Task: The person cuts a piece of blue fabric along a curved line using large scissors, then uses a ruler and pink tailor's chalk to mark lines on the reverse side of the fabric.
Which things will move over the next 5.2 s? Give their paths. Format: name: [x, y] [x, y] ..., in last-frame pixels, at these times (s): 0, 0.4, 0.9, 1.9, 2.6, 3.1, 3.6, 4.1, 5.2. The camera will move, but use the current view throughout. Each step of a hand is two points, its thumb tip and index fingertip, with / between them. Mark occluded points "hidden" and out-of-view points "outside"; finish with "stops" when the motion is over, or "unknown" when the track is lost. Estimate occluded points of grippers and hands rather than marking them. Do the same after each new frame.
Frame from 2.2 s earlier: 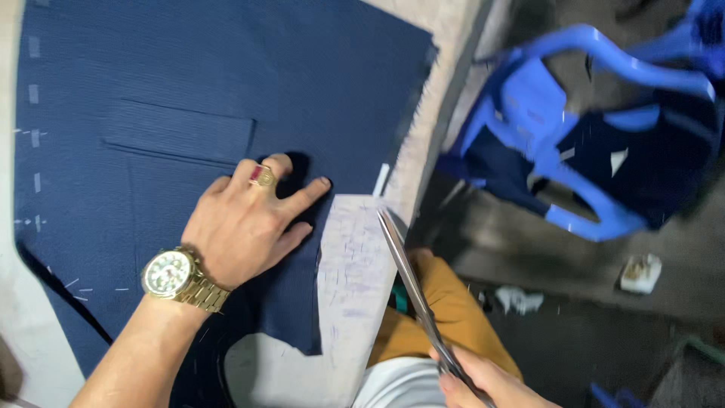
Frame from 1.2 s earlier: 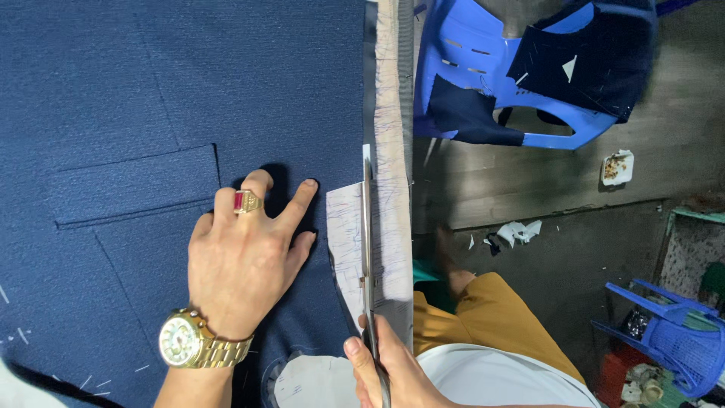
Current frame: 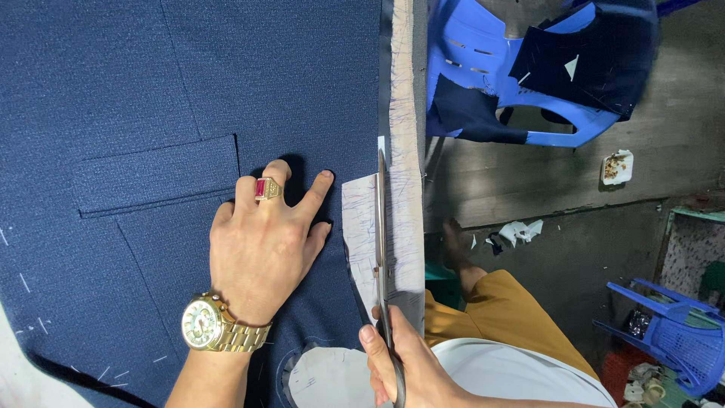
navy blue lined fabric panel: [198, 153] [198, 153] [198, 153] [198, 153] [198, 153] [219, 220] [226, 269] [226, 265] [143, 371]
large tailor's scissors: [382, 272] [383, 271] [382, 271] [383, 270] [541, 137] outside outside outside outside
left hand: [325, 226]/[325, 176] [325, 227]/[326, 176] [325, 226]/[327, 174] [326, 227]/[327, 175] [156, 186]/[118, 170] [123, 393]/[100, 398] outside outside outside
right hand: [362, 328]/[363, 329] [362, 325]/[364, 329] [361, 326]/[365, 328] [367, 330]/[364, 328] [525, 185]/[534, 186] outside outside outside outside

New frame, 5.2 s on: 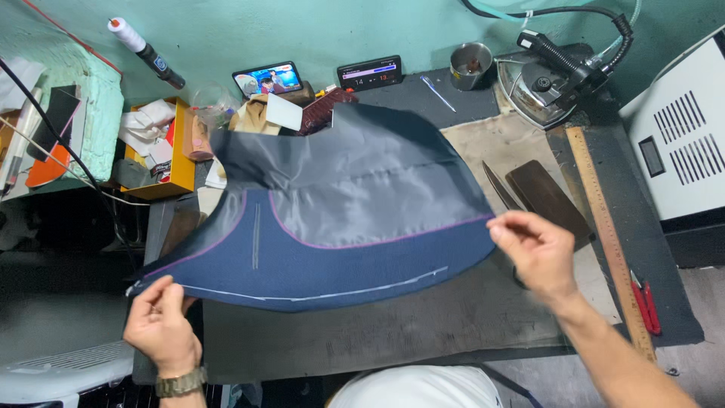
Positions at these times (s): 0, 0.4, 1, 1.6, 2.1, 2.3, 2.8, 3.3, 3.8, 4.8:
navy blue lined fabric panel: [334, 215] [338, 284] [340, 269] stops
left hand: [178, 288]/[175, 280] [252, 329]/[247, 313] [365, 262]/[357, 241] [371, 260]/[364, 236] [371, 261]/[365, 239] [370, 261]/[366, 240] [369, 253]/[369, 239] [367, 256]/[368, 244] [354, 259]/[357, 250] [192, 174]/[195, 167]
right hand: [494, 230]/[490, 224] [459, 306]/[457, 300] [403, 241]/[408, 226] [405, 246]/[412, 232] [408, 255]/[412, 247] [415, 268]/[418, 261] [425, 260]/[429, 251] [506, 278]/[510, 271] [616, 304]/[619, 300] [578, 338]/[594, 342]

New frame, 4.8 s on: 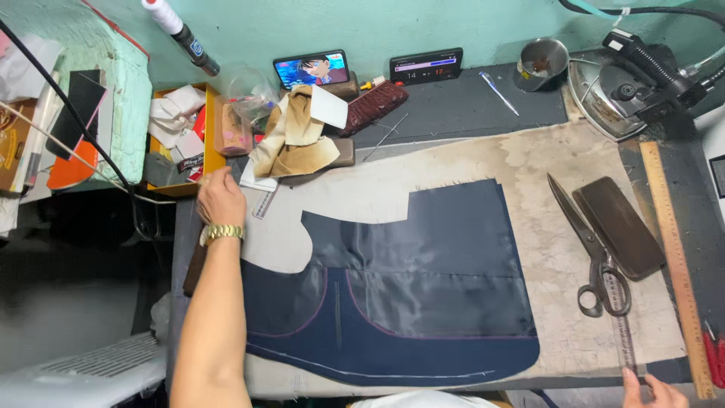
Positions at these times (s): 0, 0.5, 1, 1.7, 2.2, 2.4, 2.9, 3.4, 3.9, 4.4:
large tailor's scissors: [595, 249] [595, 249] [595, 249] [595, 249] [582, 234] [598, 242] [585, 246] stops
long clear plastic ruler: [620, 317] [631, 328] [625, 332] [653, 355] outside [554, 400] [523, 247] [518, 230] stops
pink tailor's chalk: hidden hidden [241, 182] [640, 402] [590, 261] [657, 259] [592, 328] [567, 314] [566, 308] [566, 307]
left hand: [230, 179]/[233, 170] [235, 149]/[236, 149] [227, 184]/[244, 208] [603, 397]/outside outside outside [517, 296]/[516, 308] [521, 270]/[508, 227] stops
right hand: [630, 365]/[648, 370] [638, 403]/[639, 406] [630, 393]/[622, 401] [636, 399]/[621, 402] [596, 268]/[581, 257] [655, 266]/[630, 266] [584, 325]/[580, 318] [567, 317]/[564, 308] [565, 310]/[561, 305] [564, 308]/[559, 304]

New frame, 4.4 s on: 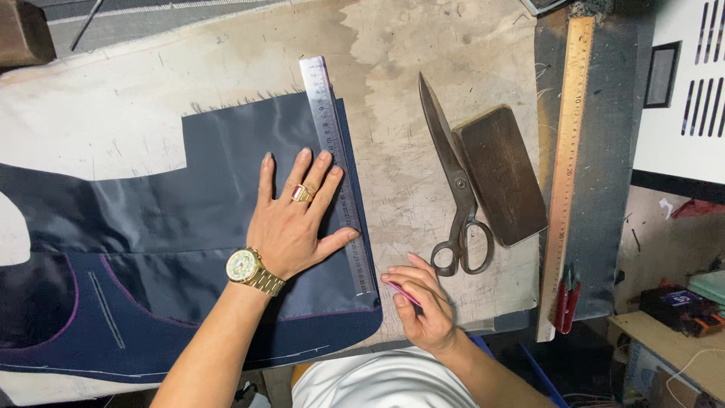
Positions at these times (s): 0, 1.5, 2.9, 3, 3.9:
long clear plastic ruler: [341, 181] [344, 184] [346, 178] [347, 179] [297, 182]
pink tailor's chalk: [403, 294] [405, 142] [361, 206] [374, 251] [518, 338]
left hand: [358, 232]/[342, 169] [351, 224]/[339, 170] [350, 222]/[336, 168] [352, 223]/[339, 168] [286, 283]/[292, 275]
right hand: [400, 298]/[397, 287] [403, 148]/[401, 140] [358, 217]/[359, 199] [378, 254]/[379, 234] [524, 347]/[526, 317]

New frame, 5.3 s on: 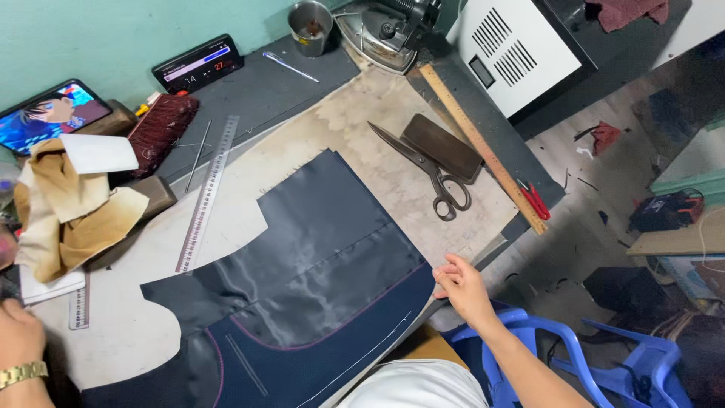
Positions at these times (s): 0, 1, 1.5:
navy blue lined fabric panel: [283, 295] [285, 307] [281, 310]
right hand: [439, 271]/[447, 255] [424, 297]/[416, 290] [426, 288]/[418, 283]

